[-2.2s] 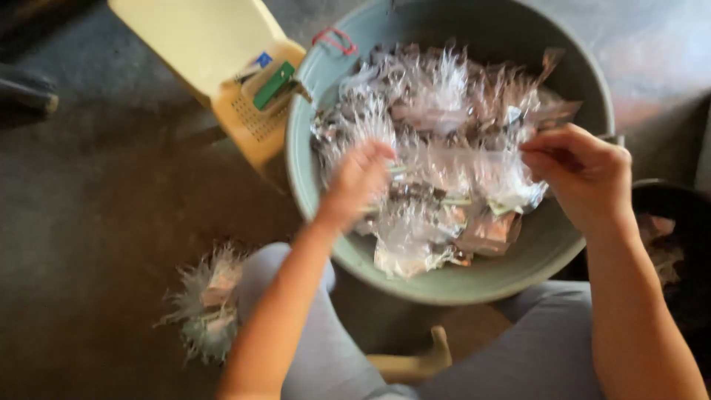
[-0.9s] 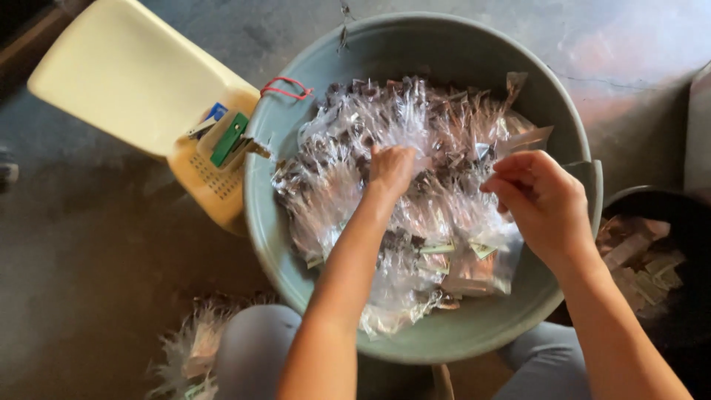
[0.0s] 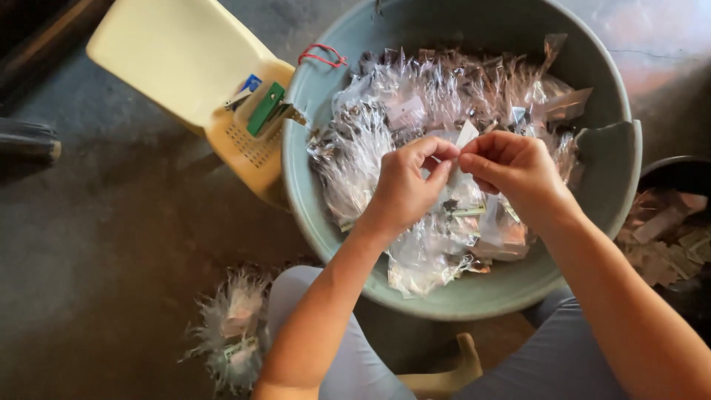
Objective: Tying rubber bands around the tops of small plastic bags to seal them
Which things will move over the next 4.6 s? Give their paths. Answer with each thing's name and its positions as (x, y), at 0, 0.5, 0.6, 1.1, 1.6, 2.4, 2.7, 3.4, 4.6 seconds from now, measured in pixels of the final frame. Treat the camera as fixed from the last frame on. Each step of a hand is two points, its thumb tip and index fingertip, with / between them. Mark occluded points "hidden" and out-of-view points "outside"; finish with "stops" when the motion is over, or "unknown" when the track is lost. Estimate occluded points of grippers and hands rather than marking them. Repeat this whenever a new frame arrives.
bunch of clear plastic bags: (472, 206) (465, 203) (464, 204) (462, 206) (467, 202) (498, 202) (510, 189) (473, 244) (445, 239)
clear plastic bag with label: (461, 144) (464, 150) (465, 151) (460, 153) (460, 150) (433, 168) (449, 179) hidden hidden
left hand: (449, 167)/(456, 159) (457, 162)/(462, 159) (458, 159)/(461, 152) (452, 163)/(456, 150) (454, 160)/(462, 148) (351, 114)/(352, 110) (411, 145)/(421, 136) (453, 191)/(446, 190) (431, 189)/(433, 176)
right hand: (463, 160)/(467, 157) (463, 158)/(460, 156) (470, 150)/(464, 151) (464, 159)/(468, 157) (465, 158)/(465, 156) (472, 171)/(476, 176) (547, 149)/(561, 163) (459, 197)/(461, 183) (443, 187)/(441, 188)

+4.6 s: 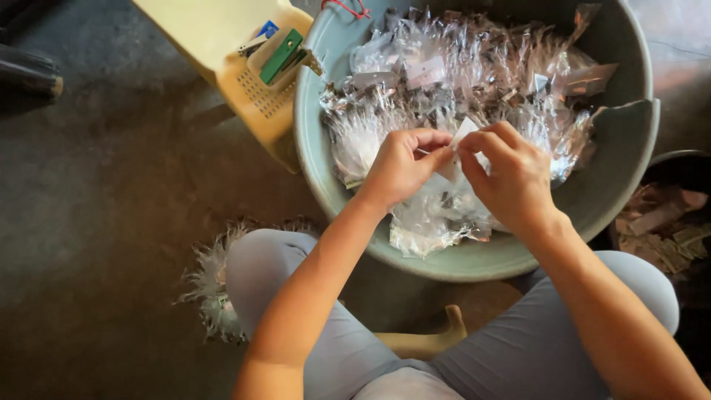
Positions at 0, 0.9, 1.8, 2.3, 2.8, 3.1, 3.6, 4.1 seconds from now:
bunch of clear plastic bags: (461, 200) (470, 205) (467, 186) (469, 186) (450, 205) (449, 207) stops
clear plastic bag with label: (355, 156) (355, 156) (363, 153) (370, 130) (434, 153) (446, 152) (445, 165) (439, 165)
left hand: (451, 152)/(454, 140) (444, 161)/(447, 155) (378, 183)/(382, 182) (367, 154)/(366, 157) (427, 163)/(426, 140) (447, 158)/(450, 142) (445, 162)/(450, 159) (411, 151)/(411, 146)
right hand: (465, 148)/(464, 147) (469, 173)/(473, 151) (521, 136)/(522, 133) (514, 135)/(514, 133) (444, 159)/(441, 158) (453, 152)/(453, 149) (447, 162)/(446, 158) (464, 173)/(467, 161)

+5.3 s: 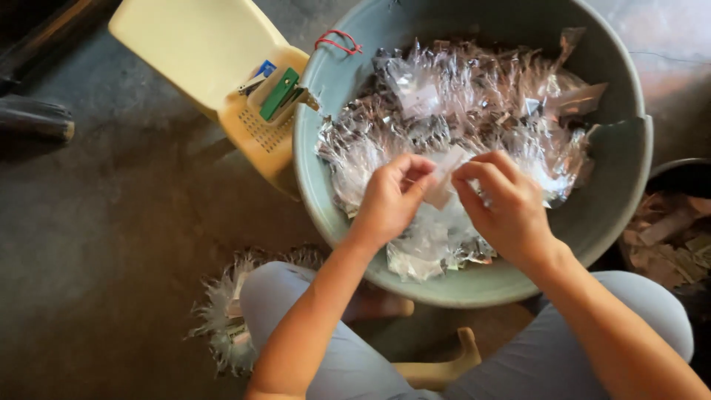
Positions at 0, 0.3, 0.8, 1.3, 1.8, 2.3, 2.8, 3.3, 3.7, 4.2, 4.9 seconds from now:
bunch of clear plastic bags: (455, 228) (455, 240) (459, 234) (462, 235) (480, 220) (491, 211) (463, 209) (464, 237) (471, 235) (474, 234) (478, 241)
clear plastic bag with label: (444, 176) (457, 190) (450, 189) (451, 199) hidden hidden hidden hidden hidden hidden hidden
clear plastic bag with label: (417, 94) (417, 94) (417, 94) (417, 94) (417, 94) (400, 98) (443, 147) (469, 179) (469, 189) (472, 166) (469, 202)
left hand: (436, 181)/(435, 170) (447, 185)/(460, 172) (455, 182)/(458, 186) (443, 203)/(441, 200) (484, 189)/(492, 171) (402, 97)/(403, 116) (433, 157)/(430, 151) (452, 183)/(470, 176) (472, 198)/(476, 196) (475, 198)/(482, 184) (466, 196)/(471, 190)
right hand: (459, 178)/(457, 174) (466, 181)/(464, 177) (463, 189)/(464, 180) (474, 209)/(472, 187) (532, 200)/(533, 193) (548, 215)/(548, 204) (485, 171)/(487, 167) (472, 189)/(469, 190) (476, 199)/(478, 190) (481, 180)/(481, 177) (477, 199)/(476, 189)

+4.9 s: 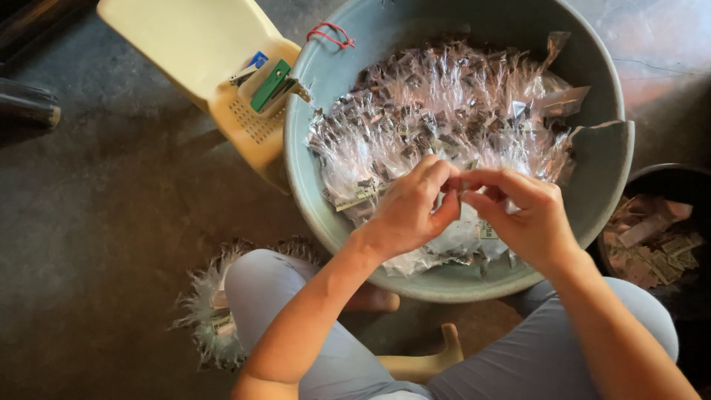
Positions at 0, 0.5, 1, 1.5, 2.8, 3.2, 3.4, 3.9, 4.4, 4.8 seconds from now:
bunch of clear plastic bags: (467, 236) (501, 237) (527, 231) (542, 216) (451, 245) (467, 246) (462, 237) (454, 209) (432, 237) (442, 250)
clear plastic bag with label: (459, 198) (495, 202) hidden hidden hidden hidden hidden hidden hidden hidden
clear plastic bag with label: (560, 103) (560, 103) (560, 103) (545, 94) (453, 179) (460, 191) (462, 200) hidden hidden hidden
clear plastic bag with label: (351, 183) (351, 183) (351, 183) (351, 183) (351, 183) (351, 183) (351, 183) (346, 178) (395, 185) (436, 196)
left hand: (455, 192)/(461, 185) (471, 205)/(474, 206) (555, 219)/(554, 211) (554, 92)/(561, 87) (437, 184)/(452, 174) (441, 189)/(442, 182) (452, 176)/(454, 173) (350, 202)/(351, 198) (389, 194)/(394, 177) (425, 202)/(439, 192)
right hand: (466, 194)/(465, 184) (519, 221)/(520, 201) (568, 234)/(562, 223) (573, 251)/(575, 240) (458, 179)/(458, 183) (466, 199)/(465, 179) (484, 195)/(480, 168) (512, 171)/(511, 165) (440, 199)/(438, 194) (441, 194)/(442, 195)

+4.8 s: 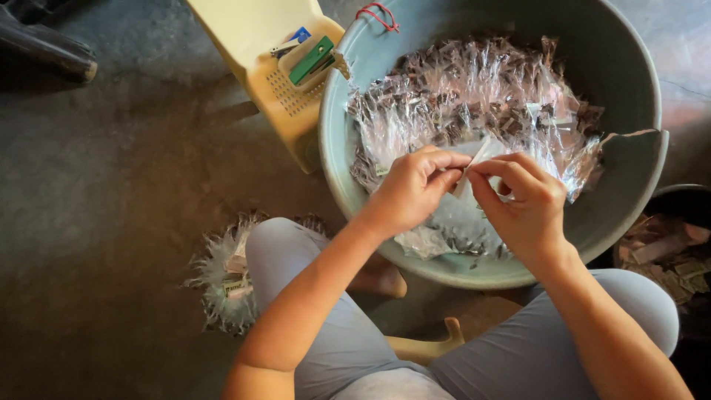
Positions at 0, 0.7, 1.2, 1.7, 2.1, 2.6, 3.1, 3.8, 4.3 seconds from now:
bunch of clear plastic bags: (469, 222) (493, 216) (475, 198) (462, 195) (461, 205) (466, 216) (459, 219) (464, 220) (458, 217)
clear plastic bag with label: hidden (378, 141) (384, 145) (381, 109) (444, 150) (455, 152) (450, 145) (474, 146) (458, 174)
left hand: (458, 174)/(473, 166) (514, 169)/(522, 160) (389, 163)/(387, 161) (368, 122)/(364, 112) (429, 158)/(443, 136) (417, 166)/(435, 144) (423, 160)/(443, 135) (456, 170)/(465, 151) (454, 165)/(462, 161)
right hand: (474, 168)/(477, 168) (539, 169)/(539, 160) (531, 172)/(526, 163) (507, 164)/(504, 156) (478, 160)/(480, 127) (478, 161)/(476, 153) (464, 158)/(462, 153) (468, 158)/(466, 154) (460, 164)/(462, 150)

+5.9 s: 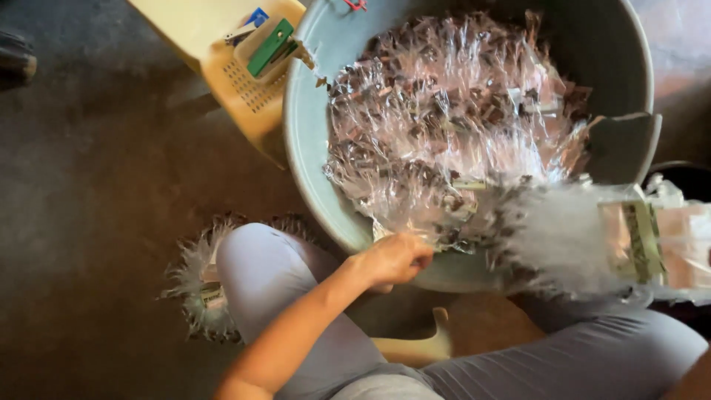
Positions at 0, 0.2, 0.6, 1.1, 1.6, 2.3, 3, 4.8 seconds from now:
bunch of clear plastic bags: hidden (582, 226) (540, 236) (503, 246) (505, 247) (522, 241) (531, 251) (546, 297)
clear plastic bag with label: (398, 217) (398, 206) (406, 149) (476, 201) (476, 180) (429, 145) (475, 192) hidden
left hand: (414, 268)/(418, 266) (398, 231)/(408, 224) (402, 145)/(411, 141) (474, 188)/(460, 192) (446, 190)/(468, 178) (388, 123)/(393, 117) (464, 194)/(473, 183) (462, 188)/(466, 195)

